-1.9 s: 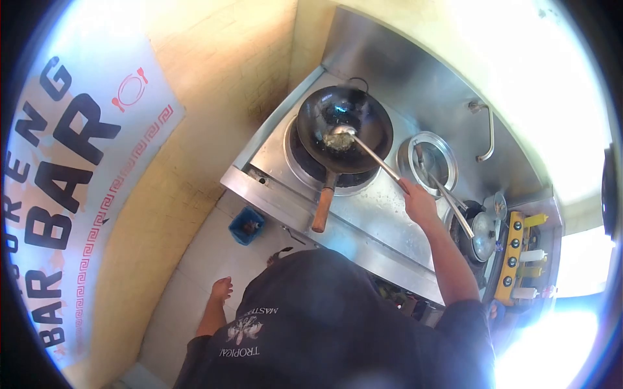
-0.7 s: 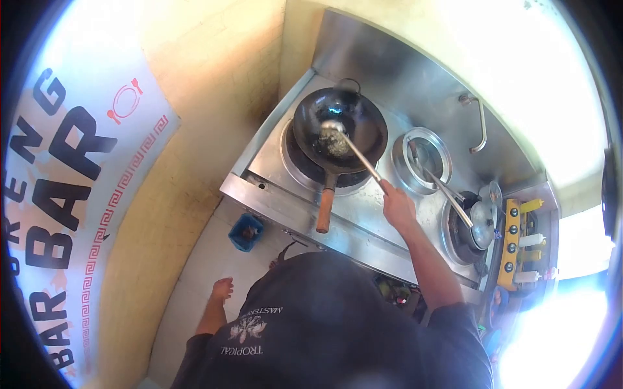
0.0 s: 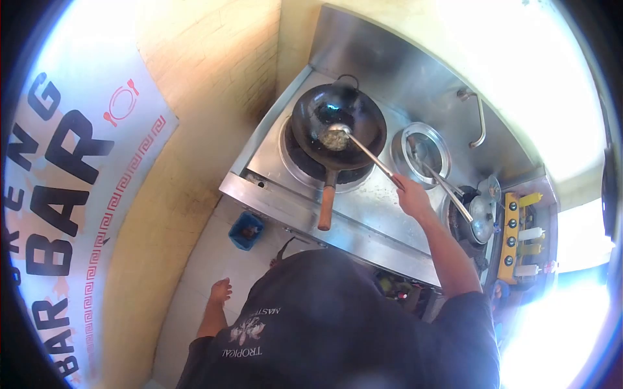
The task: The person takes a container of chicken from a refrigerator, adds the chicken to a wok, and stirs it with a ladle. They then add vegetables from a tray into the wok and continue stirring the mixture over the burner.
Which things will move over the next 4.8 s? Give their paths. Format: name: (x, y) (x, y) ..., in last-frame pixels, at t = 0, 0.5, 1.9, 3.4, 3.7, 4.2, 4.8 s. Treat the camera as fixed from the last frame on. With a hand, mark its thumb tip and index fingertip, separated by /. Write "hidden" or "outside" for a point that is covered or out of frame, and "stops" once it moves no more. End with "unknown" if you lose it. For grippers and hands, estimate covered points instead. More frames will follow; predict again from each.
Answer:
small pale chicken pieces: (334, 141) (331, 140) (332, 135) (332, 140) (335, 140) (327, 136) (333, 125)
left hand: (229, 277)/(230, 279) (229, 273)/(230, 276) (296, 235)/(296, 235) (228, 273)/(229, 274) (243, 260)/(243, 261) (294, 237)/(295, 241) (295, 233)/(298, 236)
right hand: (401, 187)/(397, 171) (396, 198)/(397, 186) (409, 189)/(402, 176) (395, 199)/(387, 183) (402, 187)/(392, 170) (423, 199)/(418, 182) (403, 200)/(397, 184)

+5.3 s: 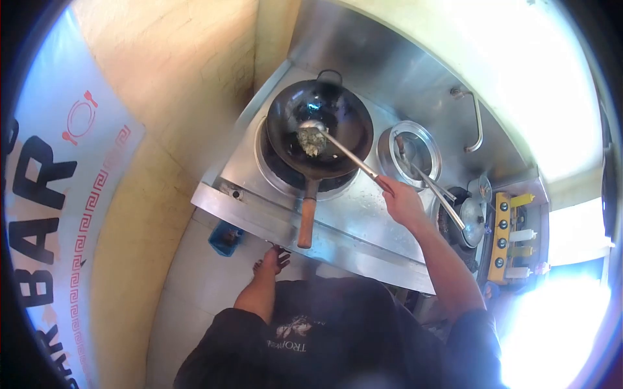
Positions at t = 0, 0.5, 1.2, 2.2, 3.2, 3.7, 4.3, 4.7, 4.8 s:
long steel ladle with wooden grip: (349, 155) (357, 161) (383, 175) (349, 162) (354, 152) (345, 166) (334, 150) (353, 144) (350, 155)
left hand: (277, 241)/(282, 242) (272, 246)/(274, 247) (266, 246)/(269, 248) (279, 242)/(284, 244) (267, 241)/(273, 244) (268, 242)/(274, 244) (287, 248)/(287, 251) (285, 255)/(276, 255) (272, 260)/(265, 265)
right hand: (388, 192)/(384, 176) (395, 212)/(395, 194) (435, 212)/(425, 194) (383, 207)/(383, 191) (392, 202)/(386, 184) (383, 223)/(385, 204) (376, 192)/(369, 174) (381, 189)/(381, 173) (379, 199)/(379, 183)

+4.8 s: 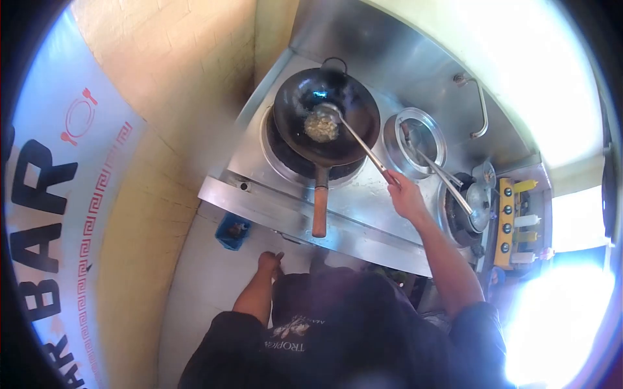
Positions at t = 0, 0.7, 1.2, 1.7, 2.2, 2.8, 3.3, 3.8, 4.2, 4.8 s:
long steel ladle with wooden grip: (360, 142) (369, 145) (372, 140) (349, 139) (370, 172) (360, 131) (340, 162) stops
left hand: (282, 252)/(274, 257) (224, 280)/(223, 285) (220, 306)/(217, 308) (221, 277)/(220, 280) (220, 304)/(220, 306) (223, 277)/(223, 280) (266, 261)/(263, 263) (370, 263)/(360, 264) (369, 277)/(357, 277) (333, 289)/(326, 288)
right hand: (391, 185)/(391, 169) (396, 191)/(393, 175) (393, 188)/(393, 174) (377, 181)/(374, 165) (404, 223)/(403, 204) (379, 183)/(379, 168) (389, 237)/(396, 217) (452, 307)/(445, 310) (435, 327)/(431, 329) (494, 254)/(480, 246)

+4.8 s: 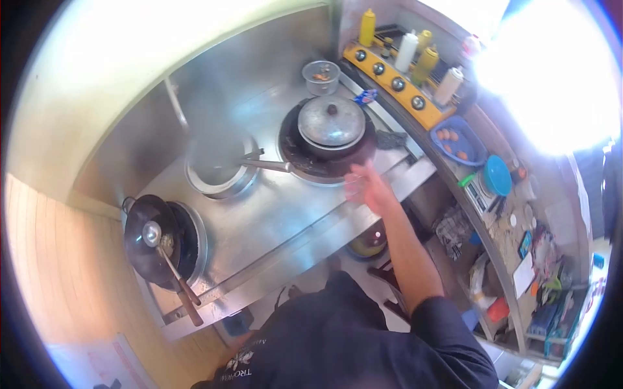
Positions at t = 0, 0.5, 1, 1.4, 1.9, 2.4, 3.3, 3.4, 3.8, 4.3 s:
long steel ladle with wooden grip: (170, 264) (170, 264) (170, 264) (170, 264) (170, 264) (170, 264) (159, 264) (156, 257) (157, 265) (151, 286)
round mesh strainer with long handle: (321, 76) (323, 73) (297, 138) (167, 239) (159, 265) (159, 264) (129, 266) (126, 263) (122, 253) (121, 257)
small pale chicken pieces: (166, 244) (166, 244) (166, 244) (166, 244) (166, 244) (166, 244) (166, 244) (166, 244) (163, 246) (153, 259)
left hand: (264, 335)/(267, 334) (261, 311)/(266, 308) (279, 234)/(289, 228) (179, 289)/(186, 285) (158, 321)/(163, 317) (157, 322)/(161, 317) (130, 306)/(134, 302) (126, 301)/(129, 298) (119, 296)/(122, 292) (119, 294)/(123, 290)
right hand: (370, 160)/(352, 168) (319, 84)/(316, 87) (331, 230)/(324, 217) (190, 332)/(189, 325) (133, 259)/(128, 255) (140, 269)/(138, 270) (179, 283)/(183, 276) (181, 279)/(182, 270) (183, 282)/(178, 271) (169, 295)/(169, 294)

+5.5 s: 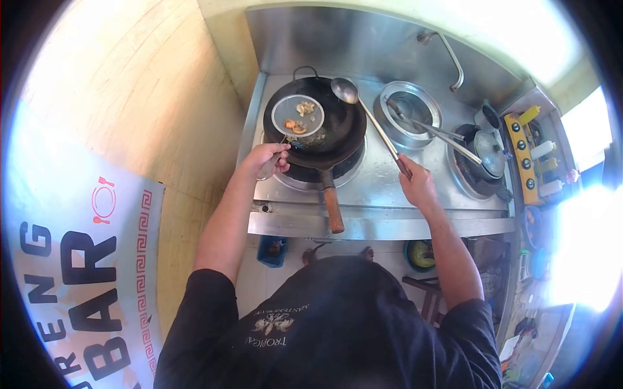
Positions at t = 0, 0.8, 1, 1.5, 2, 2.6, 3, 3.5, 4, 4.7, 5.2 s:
long steel ladle with wooden grip: (375, 123) (327, 134) (349, 145) (336, 158) (317, 162) (368, 128) (338, 124) (343, 122) (333, 136) (344, 152) (322, 162)
round mesh strainer with long handle: (295, 121) (284, 108) (281, 104) (284, 105) (276, 106) (284, 119) (300, 125) (295, 121) (279, 105) (285, 105) (285, 106)
small pale chicken pieces: (306, 109) (294, 93) (291, 89) (295, 91) (286, 94) (294, 108) (306, 111) (302, 110) (285, 92) (291, 94) (292, 95)
right hand: (404, 172)/(402, 153) (373, 162)/(359, 150) (397, 168)/(381, 159) (360, 193)/(358, 178) (345, 191)/(337, 185) (408, 169)/(402, 155) (374, 160)/(367, 143) (386, 174)/(381, 153) (369, 170)/(365, 153) (377, 188)/(371, 174) (354, 194)/(350, 183)

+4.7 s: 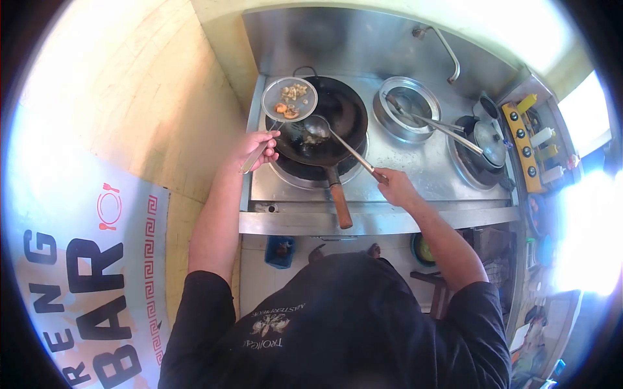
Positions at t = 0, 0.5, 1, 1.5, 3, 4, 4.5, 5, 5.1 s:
long steel ladle with wooden grip: (349, 148) (328, 157) (356, 148) (370, 109) (335, 154) (337, 152) (368, 112) (336, 107) (338, 110)
round mesh strainer with long handle: (288, 104) (288, 105) (283, 106) (296, 119) (286, 103) (280, 103) (290, 112) (298, 111) (297, 112)
small pale chicken pieces: (294, 92) (295, 94) (288, 94) (301, 107) (293, 91) (285, 92) (296, 101) (303, 101) (303, 101)
left hand: (271, 132)/(280, 132) (273, 132)/(277, 133) (271, 136)/(276, 135) (286, 142)/(291, 143) (270, 129)/(276, 129) (265, 131)/(270, 130) (279, 137)/(285, 137) (286, 136)/(292, 137) (286, 136)/(291, 137)
right hand: (383, 182)/(377, 168) (361, 188)/(356, 178) (391, 176)/(385, 168) (415, 141)/(408, 130) (356, 185)/(356, 173) (375, 178)/(368, 171) (415, 151)/(409, 137) (387, 152)/(377, 134) (386, 156)/(376, 137)

